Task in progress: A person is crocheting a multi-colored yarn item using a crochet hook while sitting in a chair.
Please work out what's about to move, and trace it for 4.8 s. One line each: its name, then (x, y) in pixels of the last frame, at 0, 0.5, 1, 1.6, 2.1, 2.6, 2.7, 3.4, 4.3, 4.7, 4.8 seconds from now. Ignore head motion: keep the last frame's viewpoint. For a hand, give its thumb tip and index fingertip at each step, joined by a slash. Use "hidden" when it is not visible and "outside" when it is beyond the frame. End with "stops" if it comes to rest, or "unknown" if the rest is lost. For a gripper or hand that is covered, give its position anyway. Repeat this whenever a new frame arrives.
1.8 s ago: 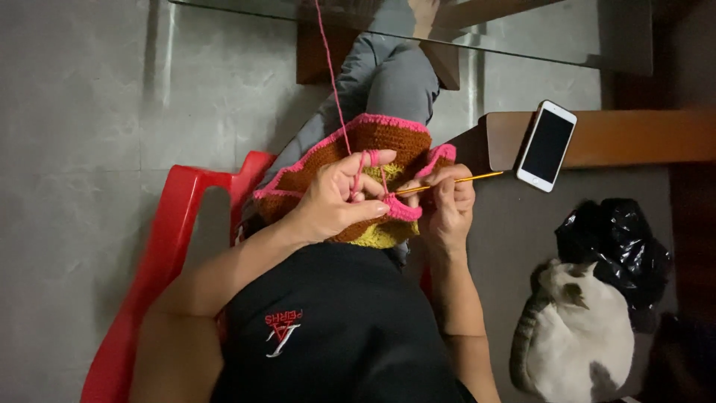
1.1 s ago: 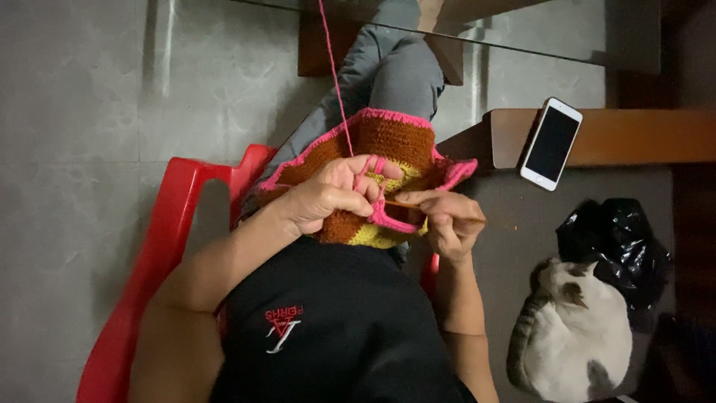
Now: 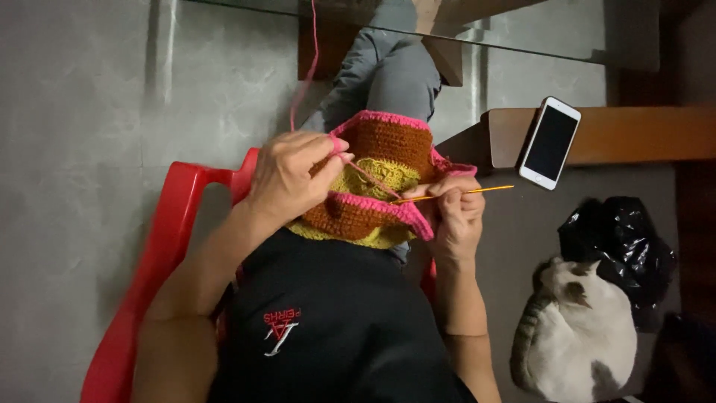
gold crochet hook: (453, 194) (434, 199) (449, 193) (453, 193) (423, 228) (460, 210) (454, 213) (462, 229) (401, 184) (449, 219) (450, 220)
pink yarn strand: (298, 98) (331, 102) (333, 100) (337, 100) (350, 101) (332, 102) (339, 101) (340, 101) (355, 97) (345, 99) (335, 99)
left hand: (347, 157)/(346, 153) (387, 217)/(385, 135) (384, 209)/(386, 154) (383, 205)/(393, 162) (391, 200)/(391, 154) (384, 204)/(383, 166) (388, 211)/(389, 155) (388, 210)/(385, 142) (392, 201)/(385, 135) (382, 201)/(396, 140) (375, 202)/(396, 148)
right hand: (457, 188)/(440, 190) (437, 205)/(433, 201) (447, 188)/(430, 182) (454, 188)/(434, 189) (400, 212)/(397, 201) (463, 210)/(441, 205) (453, 210)/(431, 204) (458, 220)/(435, 209) (395, 195)/(393, 193) (457, 225)/(437, 213) (467, 226)/(446, 218)

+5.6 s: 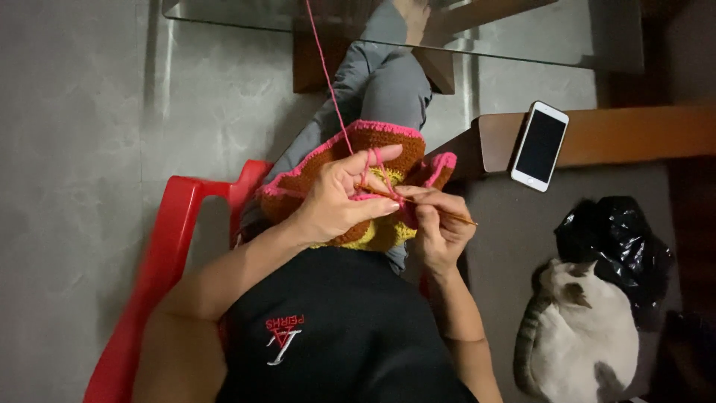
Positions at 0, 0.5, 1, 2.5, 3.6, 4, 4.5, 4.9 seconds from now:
gold crochet hook: (420, 204) (445, 200) (449, 206) (443, 197) (445, 207) (445, 215) (396, 216) (440, 234)
pink yarn strand: (335, 103) (338, 94) (335, 113) (333, 104) (324, 109) (322, 109) (333, 108) (318, 108)
left hand: (398, 212)/(398, 148) (396, 225)/(396, 147) (376, 218)/(398, 163) (380, 225)/(378, 149) (372, 209)/(380, 158) (368, 205)/(377, 155) (385, 206)/(382, 146) (367, 199)/(373, 180)
right hand: (422, 201)/(420, 201) (452, 198)/(443, 198) (471, 208)/(456, 207) (463, 200)/(449, 195) (463, 205)/(444, 201) (457, 210)/(440, 211) (382, 216)/(390, 214) (451, 237)/(424, 223)

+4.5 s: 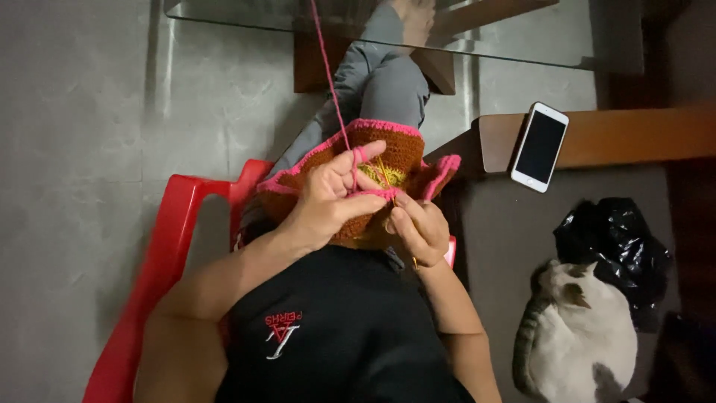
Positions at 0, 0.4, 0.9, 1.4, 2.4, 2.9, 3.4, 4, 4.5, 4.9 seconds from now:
gold crochet hook: (398, 215) (443, 233) (435, 246) (405, 194) (447, 165) (446, 104) (445, 72) (455, 41) (420, 64) (440, 75)
brown, yellow and pink crochet piece: (364, 185) (372, 188) (375, 189) (354, 169) (373, 167) (363, 118) (377, 99) (392, 47) (375, 64) (381, 69)
pink yarn strand: (337, 106) (322, 107) (331, 106) (316, 51) (308, 42) outside outside outside outside outside
left hand: (388, 205)/(385, 145) (371, 198)/(376, 179) (373, 190)/(380, 163) (390, 167)/(388, 119) (394, 127)/(392, 95) (403, 106)/(408, 74) (362, 61)/(365, 55) outside outside outside/(377, 3)
right hand: (385, 215)/(393, 214) (454, 236)/(428, 222) (427, 250)/(420, 235) (391, 209)/(395, 197) (453, 166)/(442, 160) (454, 96)/(418, 107) (439, 60)/(426, 77) (489, 4)/(459, 31) (440, 37)/(421, 60) (463, 45)/(444, 68)

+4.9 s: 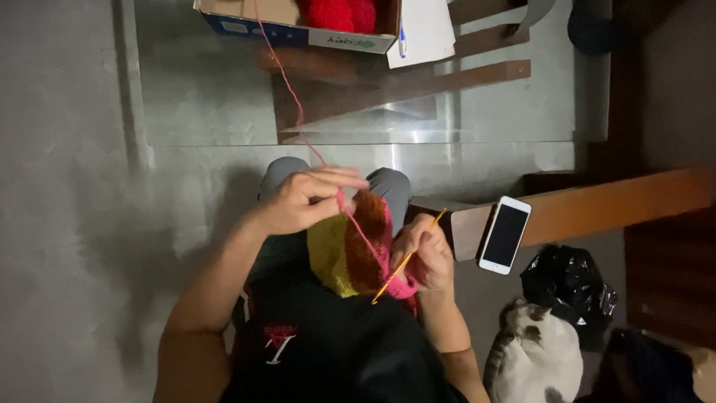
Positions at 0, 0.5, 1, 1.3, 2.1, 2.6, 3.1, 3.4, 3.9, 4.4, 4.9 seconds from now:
gold crochet hook: (409, 255) (423, 236) (418, 250) (410, 240) (426, 258) (420, 232) (402, 257) (424, 250) (406, 248) (417, 260) (411, 268)
pink yarn strand: (300, 118) (317, 129) (300, 136) (314, 137) (295, 135) (300, 135) (296, 140) (301, 137) (308, 138) (301, 139) (296, 136)
left hand: (346, 205)/(351, 214) (396, 266)/(354, 153) (363, 202)/(343, 219) (371, 279)/(391, 182) (368, 240)/(372, 188) (378, 241)/(387, 201) (339, 236)/(344, 251) (392, 261)/(386, 167) (385, 249)/(391, 183) (351, 244)/(376, 198) (367, 241)/(377, 185)
right hand: (428, 229)/(413, 243) (453, 232)/(436, 229) (449, 239)/(430, 242) (444, 231)/(425, 231) (444, 270)/(423, 255) (434, 232)/(415, 230) (424, 237)/(406, 247) (450, 260)/(432, 251) (411, 263)/(404, 244) (436, 268)/(414, 260) (409, 284)/(397, 264)

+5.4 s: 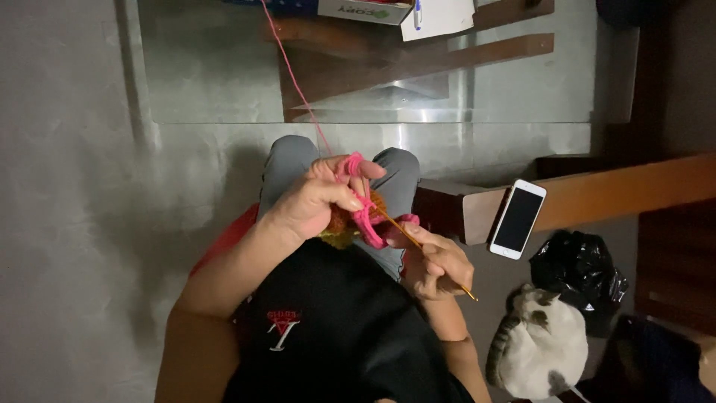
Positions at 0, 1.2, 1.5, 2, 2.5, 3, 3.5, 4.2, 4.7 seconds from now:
gold crochet hook: (425, 252) (425, 202) (413, 196) (417, 210) (409, 226) (402, 229) (411, 207) (423, 203) (388, 213)
brown, yellow and pink crochet piece: (356, 222) (353, 208) (334, 224) (340, 224) (345, 215) (337, 213) (340, 217) (335, 219) (339, 214)
pink yarn strand: (304, 101) (265, 104) (279, 112) (272, 114) (289, 114) (307, 115) (310, 114) (288, 124) (298, 122)
left hand: (357, 208)/(378, 169) (355, 242)/(368, 178) (375, 217)/(374, 172) (341, 177)/(339, 184) (359, 180)/(351, 160) (376, 212)/(380, 169) (358, 190)/(367, 189) (360, 213)/(367, 193) (369, 196)/(371, 176)
right hand: (438, 274)/(421, 260) (409, 187)/(399, 218) (419, 182)/(410, 190) (408, 194)/(401, 202) (403, 220)/(396, 221) (393, 238)/(389, 222) (426, 211)/(414, 200) (436, 196)/(417, 200) (381, 212)/(378, 207)

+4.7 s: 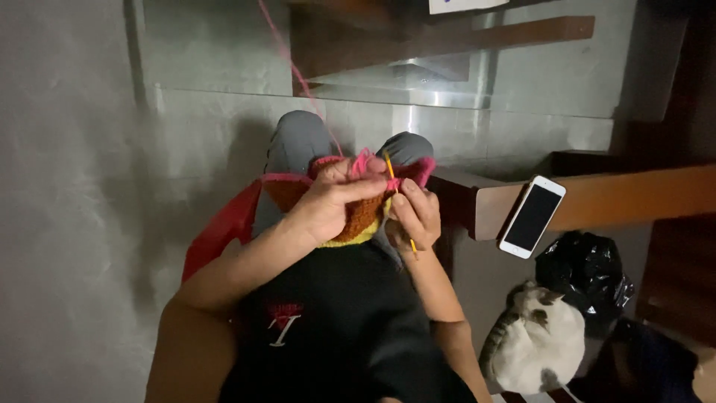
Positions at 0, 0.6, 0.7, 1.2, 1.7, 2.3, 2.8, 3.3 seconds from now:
gold crochet hook: (402, 206) (411, 229) (423, 225) (418, 214) (426, 236) (414, 217) (430, 229) (432, 231)
left hand: (383, 188)/(386, 166) (373, 197)/(373, 177) (368, 194)/(373, 179) (388, 203)/(373, 132) (379, 206)/(381, 132) (391, 214)/(390, 149) (373, 198)/(385, 146) (367, 208)/(387, 162)
right hand: (393, 205)/(391, 199) (410, 238)/(400, 224) (440, 237)/(421, 223) (407, 205)/(403, 194) (420, 236)/(408, 218) (398, 202)/(400, 193) (432, 234)/(422, 217) (439, 236)/(425, 224)

